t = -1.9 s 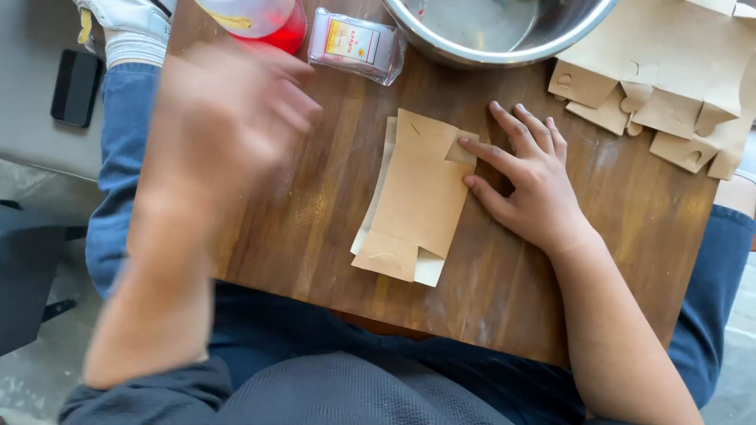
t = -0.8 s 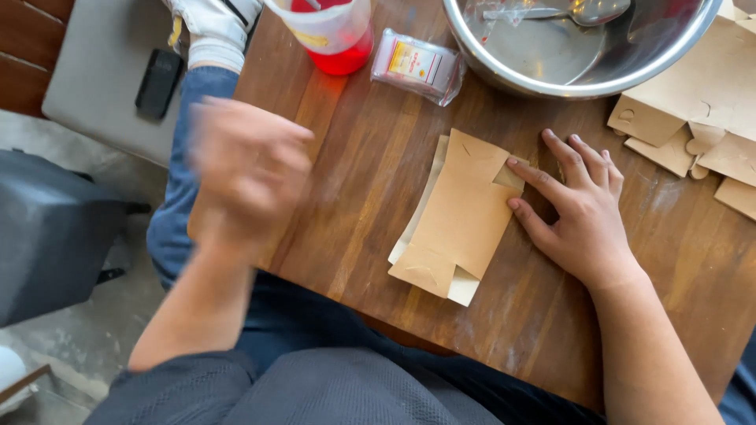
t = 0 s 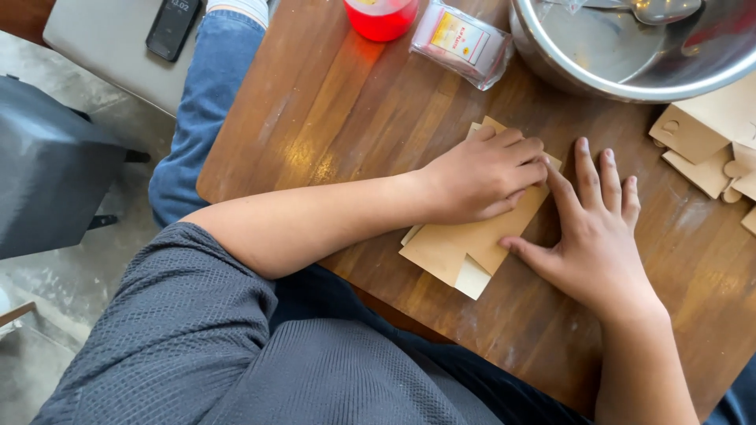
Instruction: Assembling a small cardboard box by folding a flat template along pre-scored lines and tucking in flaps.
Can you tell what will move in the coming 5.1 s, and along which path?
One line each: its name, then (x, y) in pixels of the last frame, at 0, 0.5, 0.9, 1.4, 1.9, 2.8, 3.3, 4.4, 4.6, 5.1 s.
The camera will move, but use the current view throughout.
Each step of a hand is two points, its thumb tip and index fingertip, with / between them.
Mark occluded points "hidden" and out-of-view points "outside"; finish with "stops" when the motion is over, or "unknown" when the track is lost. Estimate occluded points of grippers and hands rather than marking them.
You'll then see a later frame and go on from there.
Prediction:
left hand: (519, 187)/(531, 178) (520, 190)/(533, 175) (530, 195)/(527, 180) (522, 189)/(534, 172) (531, 191)/(528, 186) (522, 191)/(532, 178) (519, 189)/(531, 178) (517, 190)/(544, 168) (516, 188)/(545, 167) (519, 191)/(531, 179)
right hand: (503, 242)/(544, 161) (502, 240)/(542, 166) (526, 206)/(551, 159) (488, 255)/(547, 162) (527, 195)/(572, 137) (521, 199)/(605, 129) (482, 256)/(573, 164) (501, 226)/(585, 154) (481, 260)/(564, 170) (517, 205)/(599, 138)

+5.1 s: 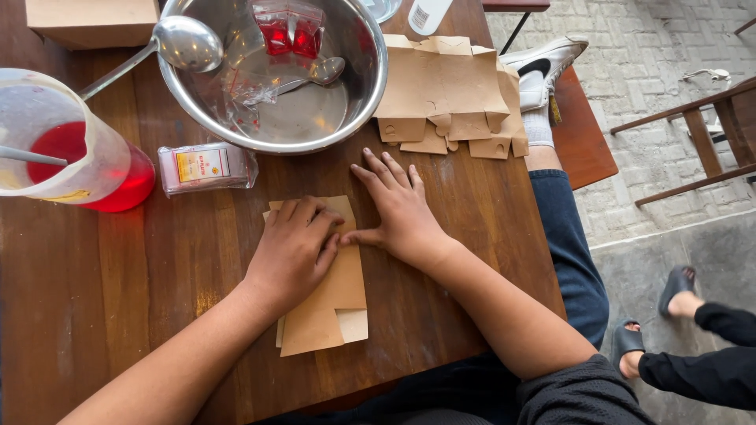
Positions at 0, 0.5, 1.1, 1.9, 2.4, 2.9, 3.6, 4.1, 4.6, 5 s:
left hand: (334, 237)/(335, 223) (333, 237)/(336, 223) (333, 237)/(336, 223) (333, 236)/(336, 222) (333, 235)/(337, 221) (334, 237)/(336, 220) (345, 253)/(342, 223) (341, 250)/(341, 220) (357, 279)/(346, 238) (364, 297)/(348, 236)
right hand: (342, 246)/(355, 168) (342, 255)/(355, 178) (347, 279)/(348, 183) (341, 251)/(348, 183) (348, 299)/(348, 194) (339, 229)/(340, 171) (351, 301)/(343, 200) (344, 259)/(339, 184) (346, 219)/(337, 196) (345, 219)/(337, 197)

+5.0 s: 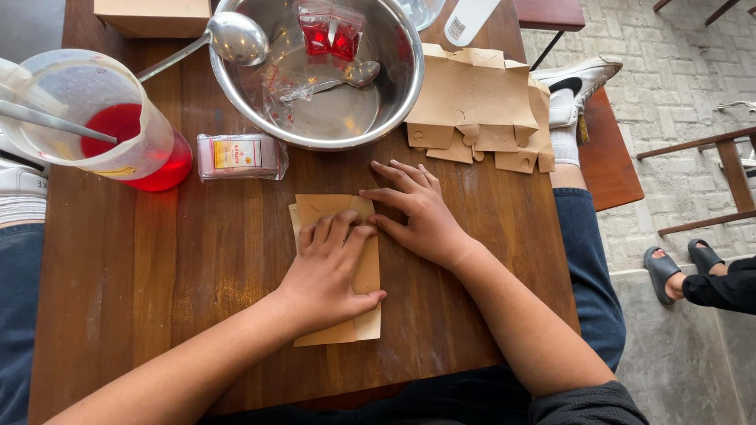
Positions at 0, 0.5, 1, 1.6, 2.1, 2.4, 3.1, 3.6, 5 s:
left hand: (380, 298)/(370, 236) (375, 303)/(372, 233) (378, 300)/(371, 235) (377, 309)/(376, 236) (353, 308)/(373, 245) (370, 312)/(375, 243) (388, 308)/(374, 219) (386, 309)/(368, 223) (386, 261)/(365, 203)
right hand: (368, 219)/(362, 197) (369, 225)/(362, 195) (371, 234)/(361, 195) stops

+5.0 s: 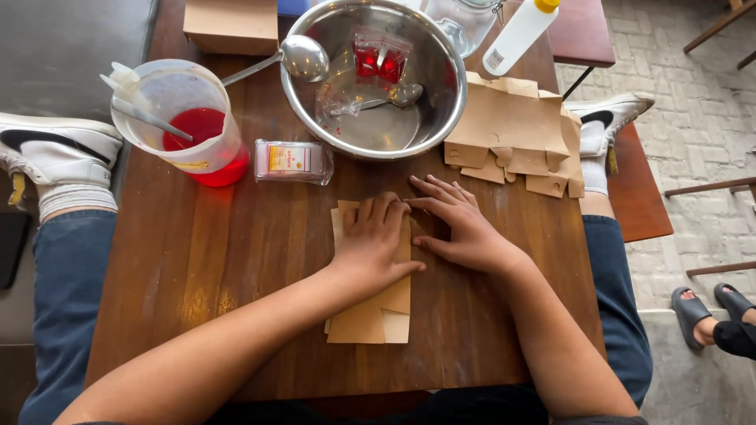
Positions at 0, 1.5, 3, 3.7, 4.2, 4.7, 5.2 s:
left hand: (419, 270)/(404, 213) (433, 304)/(406, 229) (420, 306)/(407, 226) (420, 321)/(416, 226) (418, 265)/(405, 208) (418, 264)/(407, 212) (425, 320)/(415, 227)
right hand: (412, 244)/(406, 207) (412, 242)/(404, 204) (416, 228)/(406, 201) stops

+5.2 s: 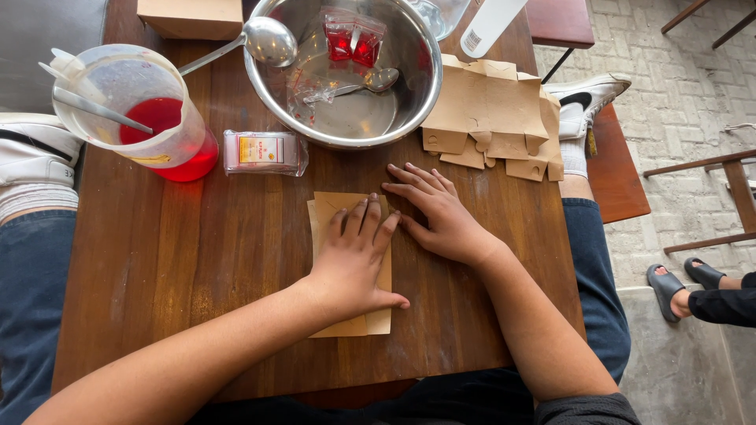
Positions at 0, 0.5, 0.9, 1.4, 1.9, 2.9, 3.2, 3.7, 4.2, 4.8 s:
left hand: (407, 309)/(394, 215) (401, 265)/(385, 197) (395, 259)/(383, 196) (391, 309)/(391, 214) (398, 306)/(385, 210) (399, 297)/(387, 237) (400, 298)/(388, 238) (366, 285)/(382, 234) (371, 283)/(374, 216) (372, 279)/(375, 214)
right hand: (398, 219)/(385, 191) (396, 218)/(384, 190) (395, 218)/(384, 190) (397, 219)/(385, 191) (394, 217)/(383, 190) (397, 217)/(380, 193) (397, 218)/(381, 193) (396, 218)/(381, 194) (360, 317)/(374, 249) (338, 334)/(381, 255)

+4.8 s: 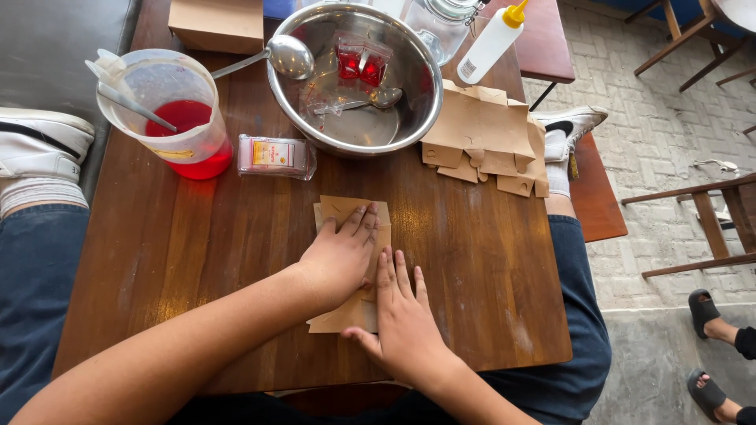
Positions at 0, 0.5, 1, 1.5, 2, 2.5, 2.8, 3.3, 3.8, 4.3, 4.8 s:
right hand: (339, 329)/(383, 255) (347, 304)/(386, 232) (341, 356)/(382, 276) (350, 308)/(384, 240) (349, 310)/(384, 241) (356, 369)/(378, 291) (350, 370)/(382, 292) (366, 305)/(390, 245) (358, 324)/(390, 258) (353, 367)/(385, 297) (347, 376)/(387, 301)

